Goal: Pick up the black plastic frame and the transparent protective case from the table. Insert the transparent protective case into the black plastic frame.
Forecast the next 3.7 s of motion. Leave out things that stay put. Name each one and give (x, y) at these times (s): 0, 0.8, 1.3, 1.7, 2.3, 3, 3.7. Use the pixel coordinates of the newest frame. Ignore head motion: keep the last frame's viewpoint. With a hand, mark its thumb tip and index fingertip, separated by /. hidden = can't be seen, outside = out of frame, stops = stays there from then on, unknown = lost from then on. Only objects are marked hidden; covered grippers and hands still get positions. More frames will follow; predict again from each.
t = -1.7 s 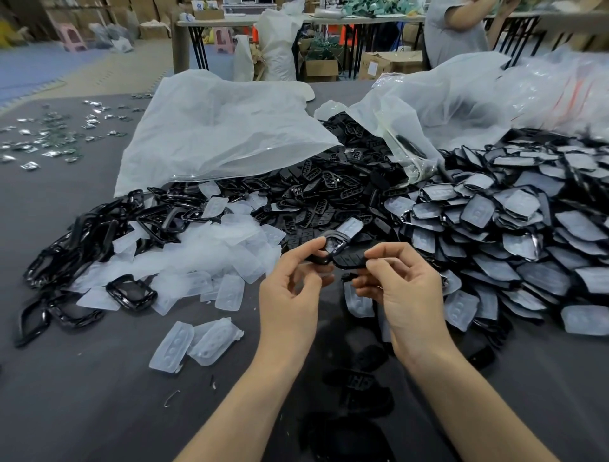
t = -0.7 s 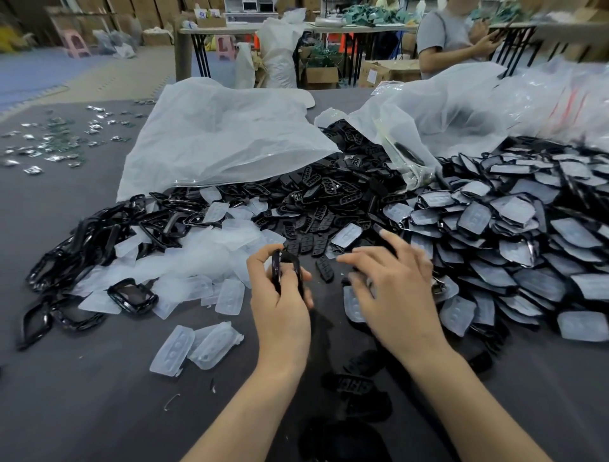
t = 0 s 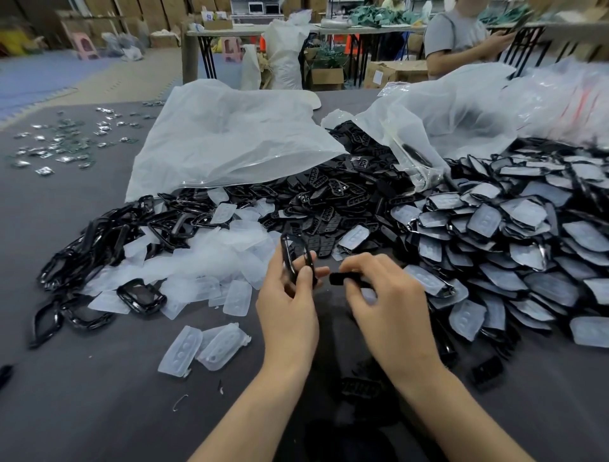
black plastic frame: (298, 259) (351, 273) (353, 269) (356, 278) (354, 284) (358, 285) (364, 271)
black plastic button insert: (345, 278) (359, 273) (358, 269) (360, 279) (356, 282) (360, 284) (364, 273)
left hand: (303, 268)/(296, 237) (349, 282)/(353, 249) (352, 282)/(360, 250) (356, 286)/(366, 260) (349, 283)/(363, 276) (350, 286)/(363, 282) (341, 271)/(355, 263)
right hand: (346, 283)/(340, 271) (366, 263)/(362, 248) (363, 262)/(368, 237) (363, 261)/(363, 252) (356, 272)/(355, 258) (362, 271)/(362, 260) (373, 265)/(385, 253)

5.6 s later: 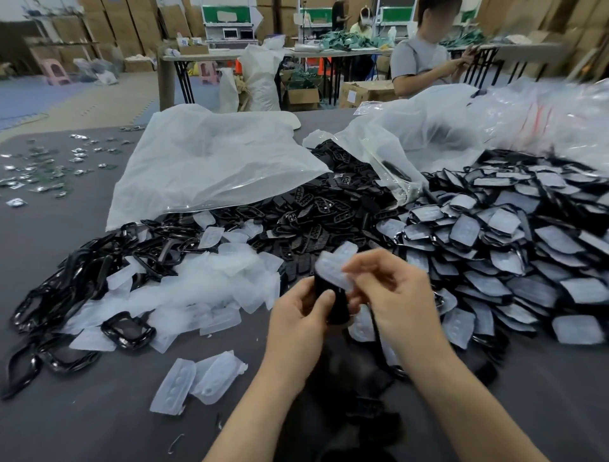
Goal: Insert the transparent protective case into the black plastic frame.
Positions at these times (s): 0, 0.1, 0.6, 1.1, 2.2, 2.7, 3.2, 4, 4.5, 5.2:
black plastic frame: (331, 297) (332, 293) (333, 292) (334, 295) (334, 290) (336, 291) (332, 283) (352, 285) (362, 286) (367, 291)
transparent protective case: (334, 271) (363, 276) (379, 287) (373, 288) (365, 268) (390, 291) (348, 296) (366, 284) (363, 286) (363, 293)
left hand: (329, 290)/(336, 288) (329, 289)/(339, 286) (331, 291)/(350, 288) (333, 292)/(347, 289) (337, 287)/(335, 271) (331, 285)/(334, 278) (355, 287)/(340, 282) (365, 294)/(365, 281) (348, 274)/(364, 276) (357, 289)/(364, 278)
right hand: (350, 273)/(343, 271) (376, 276)/(369, 279) (360, 287)/(383, 280) (358, 290)/(371, 281) (377, 276)/(379, 274) (395, 271)/(389, 264) (353, 289)/(360, 285) (366, 286)/(381, 274) (369, 282)/(369, 273) (368, 283)/(368, 274)

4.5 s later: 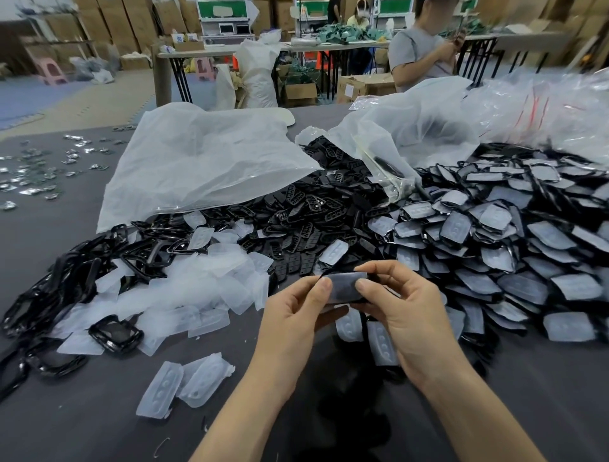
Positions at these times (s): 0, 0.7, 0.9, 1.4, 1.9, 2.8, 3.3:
black plastic frame: (346, 288) (350, 292) (349, 294) (340, 299) (344, 301) (342, 305) (340, 305)
transparent protective case: (345, 288) (346, 294) (343, 295) (339, 300) (343, 302) (342, 306) (340, 307)
left hand: (332, 275)/(348, 278) (339, 291)/(348, 280) (333, 293)/(342, 282) (332, 291)/(335, 292) (333, 294)/(339, 291) (335, 302)/(337, 301) (330, 301)/(332, 305)
right hand: (353, 283)/(352, 274) (353, 284)/(352, 276) (350, 288)/(348, 276) (345, 288)/(344, 284) (349, 288)/(352, 284) (351, 293)/(348, 288) (346, 294)/(345, 290)

